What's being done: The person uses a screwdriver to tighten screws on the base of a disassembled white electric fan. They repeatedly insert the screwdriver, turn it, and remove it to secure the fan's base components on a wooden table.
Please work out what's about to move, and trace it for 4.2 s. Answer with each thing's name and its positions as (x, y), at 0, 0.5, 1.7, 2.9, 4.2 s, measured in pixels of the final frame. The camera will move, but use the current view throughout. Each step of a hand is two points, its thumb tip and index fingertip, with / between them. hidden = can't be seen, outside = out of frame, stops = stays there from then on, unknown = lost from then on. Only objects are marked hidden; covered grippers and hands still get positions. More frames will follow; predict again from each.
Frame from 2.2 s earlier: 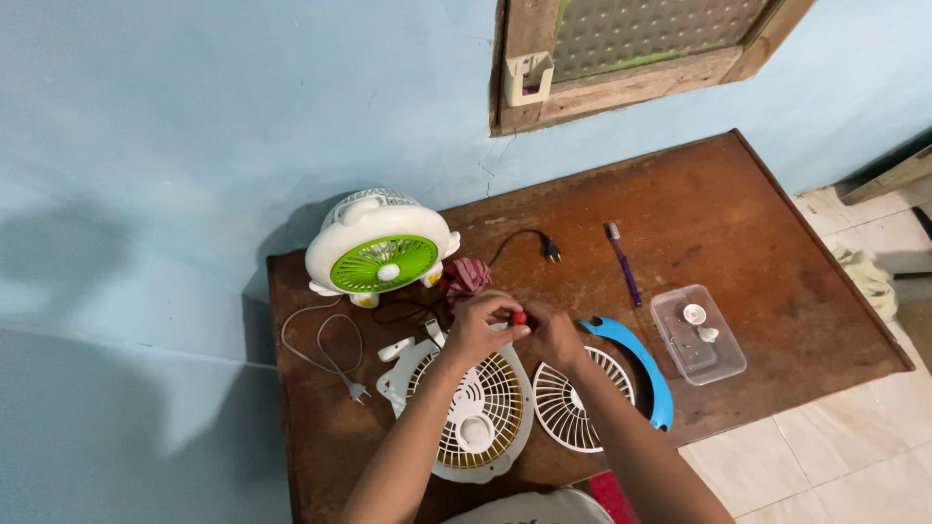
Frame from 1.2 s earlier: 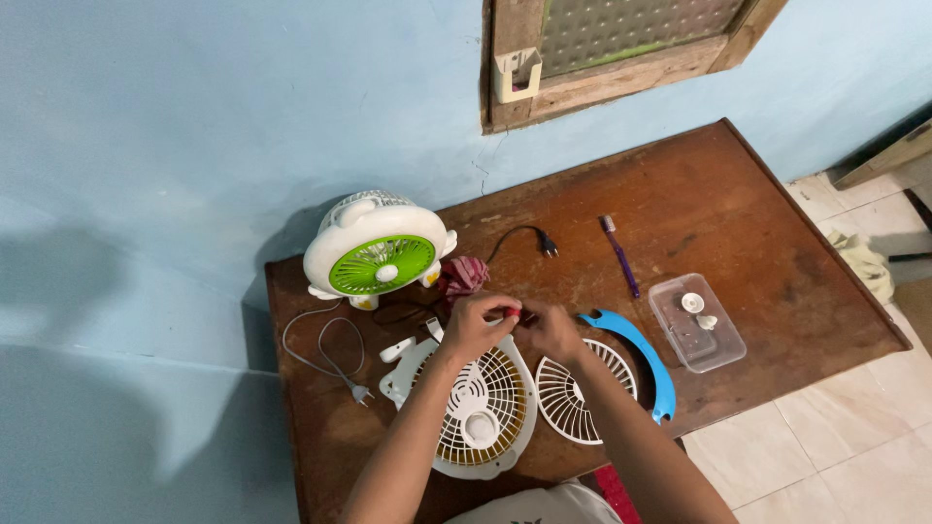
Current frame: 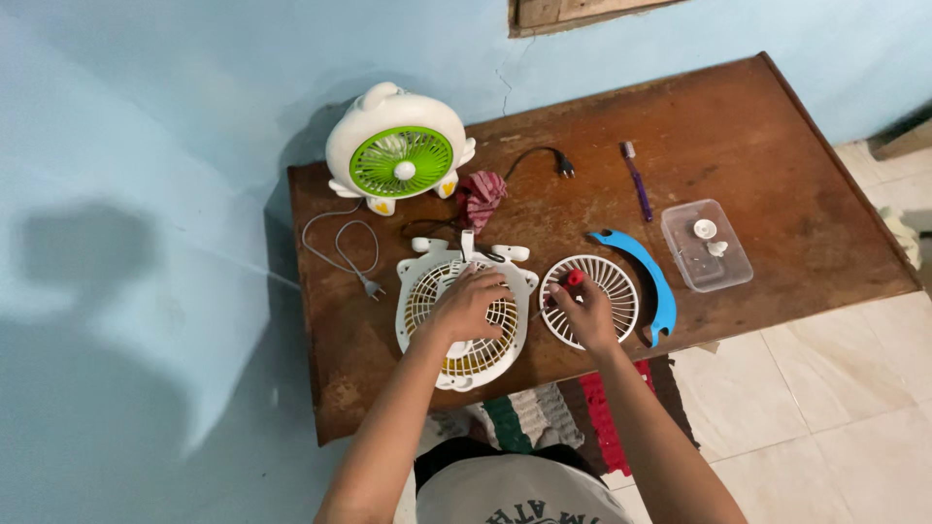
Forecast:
red and black screwdriver: (571, 282) (571, 311) (510, 319) (493, 324) (488, 324)
disassembled white fan: (462, 313) (450, 325) (420, 308) (416, 305) (409, 303)
left hand: (495, 333)/(507, 298) (470, 362)/(479, 317) (432, 340)/(444, 317) (466, 330)/(467, 312) (486, 338)/(489, 315)
right hand: (554, 288)/(557, 287) (585, 301)/(578, 303) (497, 330)/(509, 314) (479, 334)/(494, 306) (487, 344)/(490, 321)

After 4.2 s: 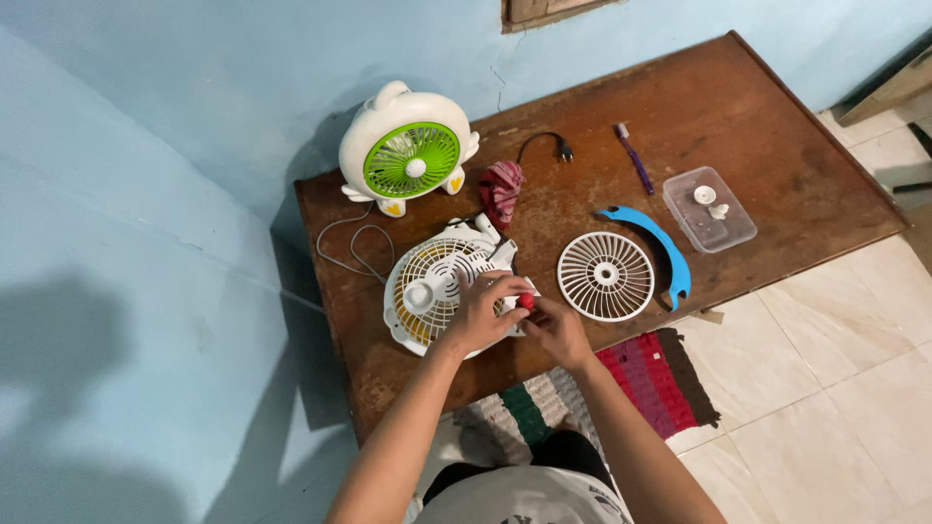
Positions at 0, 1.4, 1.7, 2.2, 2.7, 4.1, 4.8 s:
red and black screwdriver: (524, 303) (541, 309) (545, 314) (544, 312) stops
left hand: (526, 316)/(525, 292) (542, 321)/(550, 301) (542, 321)/(554, 305) (543, 321)/(554, 305) (541, 321)/(549, 306) stops
right hand: (524, 324)/(523, 301) (531, 324)/(537, 305) stops

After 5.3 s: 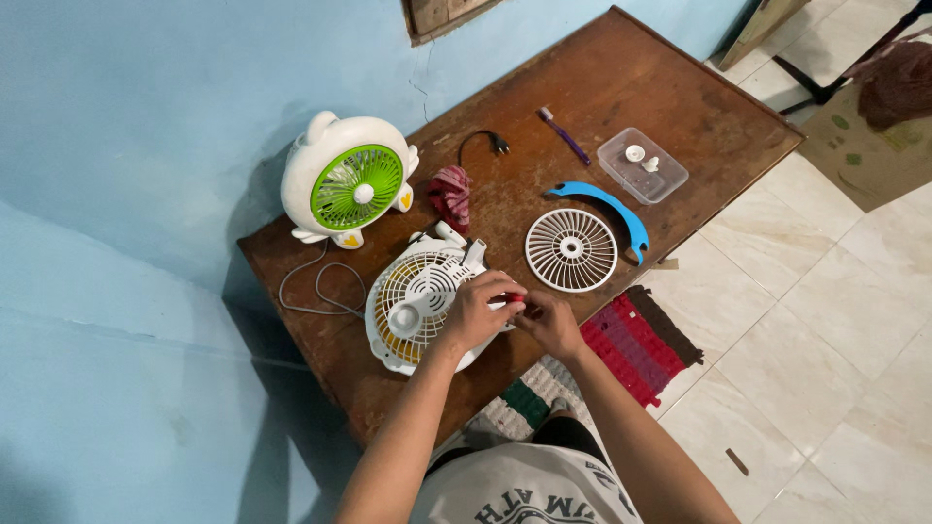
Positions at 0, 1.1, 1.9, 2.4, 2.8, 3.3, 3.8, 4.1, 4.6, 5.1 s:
red and black screwdriver: (514, 300) (518, 304) (547, 286) (579, 259) (591, 189) (605, 179) (611, 162) (606, 161) (590, 183) (587, 202)
small metal screw: hidden hidden hidden hidden hidden hidden (637, 128) (629, 128) (604, 151) (585, 177)
left hand: (520, 307)/(520, 290) (520, 308)/(526, 296) (491, 293)/(496, 288) (557, 233)/(563, 234) (583, 177)/(589, 175) (604, 168)/(606, 167) (620, 164)/(617, 159) (615, 160)/(610, 152) (598, 181)/(592, 170) (594, 202)/(586, 186)
right hand: (514, 318)/(518, 303) (514, 320)/(517, 303) (536, 301)/(534, 281) (587, 266)/(575, 232) (647, 178)/(641, 165) (622, 185)/(613, 185) (647, 127)/(641, 125) (639, 122)/(632, 122) (611, 145)/(605, 148) (593, 168)/(586, 171)

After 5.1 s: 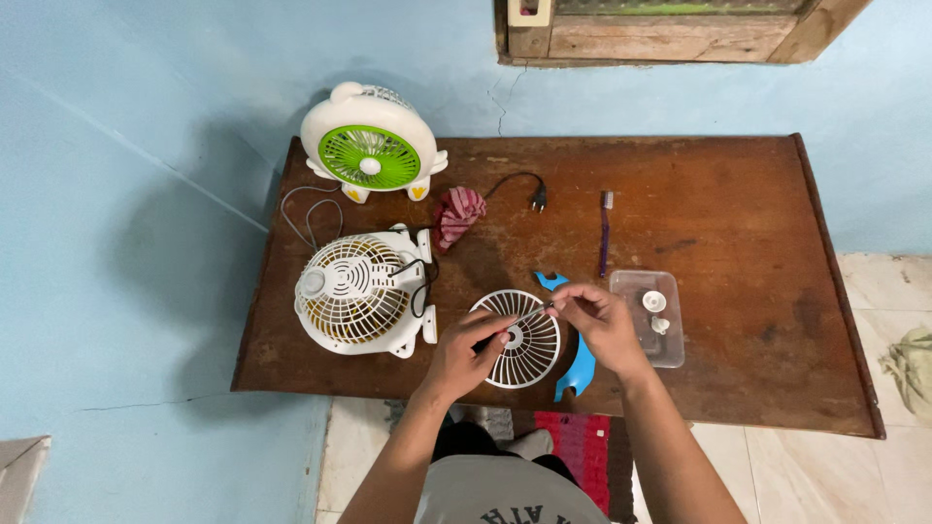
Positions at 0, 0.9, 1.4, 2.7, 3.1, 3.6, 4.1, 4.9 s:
red and black screwdriver: (502, 330) (481, 334) (398, 267) (346, 216) (335, 234) (344, 280) (330, 350) (370, 366)
disassembled white fan: (361, 293) (361, 293) (361, 293) (374, 303) (376, 309) (372, 309) (372, 284) (341, 295)
small metal screw: (549, 304) (530, 303) (439, 228) (373, 184) (365, 198) (372, 236) hidden hidden
left hand: (508, 335)/(515, 316) (486, 338)/(491, 320) (403, 272)/(407, 257) (343, 223)/(354, 216) (333, 238)/(345, 231) (346, 285)/(357, 277) (335, 348)/(345, 335) (363, 360)/(360, 352)
right hand: (562, 302)/(556, 299) (540, 309)/(539, 296) (452, 284)/(453, 265) (430, 250)/(428, 235) (442, 291)/(437, 261) (433, 327)/(456, 288) (413, 335)/(439, 326) (390, 379)/(386, 362)

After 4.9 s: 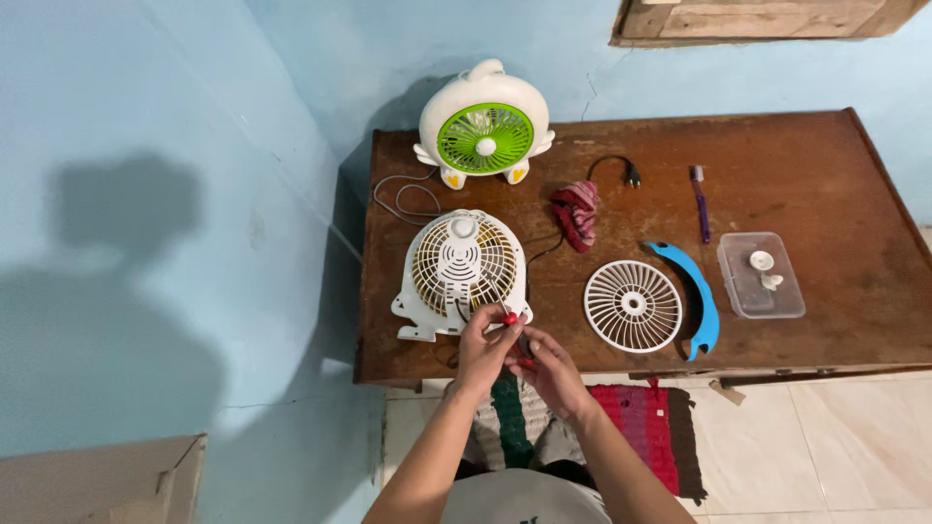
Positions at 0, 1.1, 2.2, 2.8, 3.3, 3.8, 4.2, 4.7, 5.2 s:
red and black screwdriver: (515, 332) (559, 284) (539, 278) (531, 279) (528, 283) (527, 284) stops
left hand: (519, 323)/(509, 317) (523, 293)/(530, 280) (526, 285)/(531, 275) (530, 285)/(528, 267) (537, 289)/(531, 269) (537, 291)/(537, 274) (539, 292)/(541, 273) stops
right hand: (535, 344)/(520, 331) (547, 287)/(572, 283) (529, 285)/(544, 275) (526, 295)/(528, 269) (528, 301)/(532, 276) (527, 301)/(532, 278) (530, 307)/(532, 291) (533, 302)/(534, 279) (525, 303)/(532, 286)

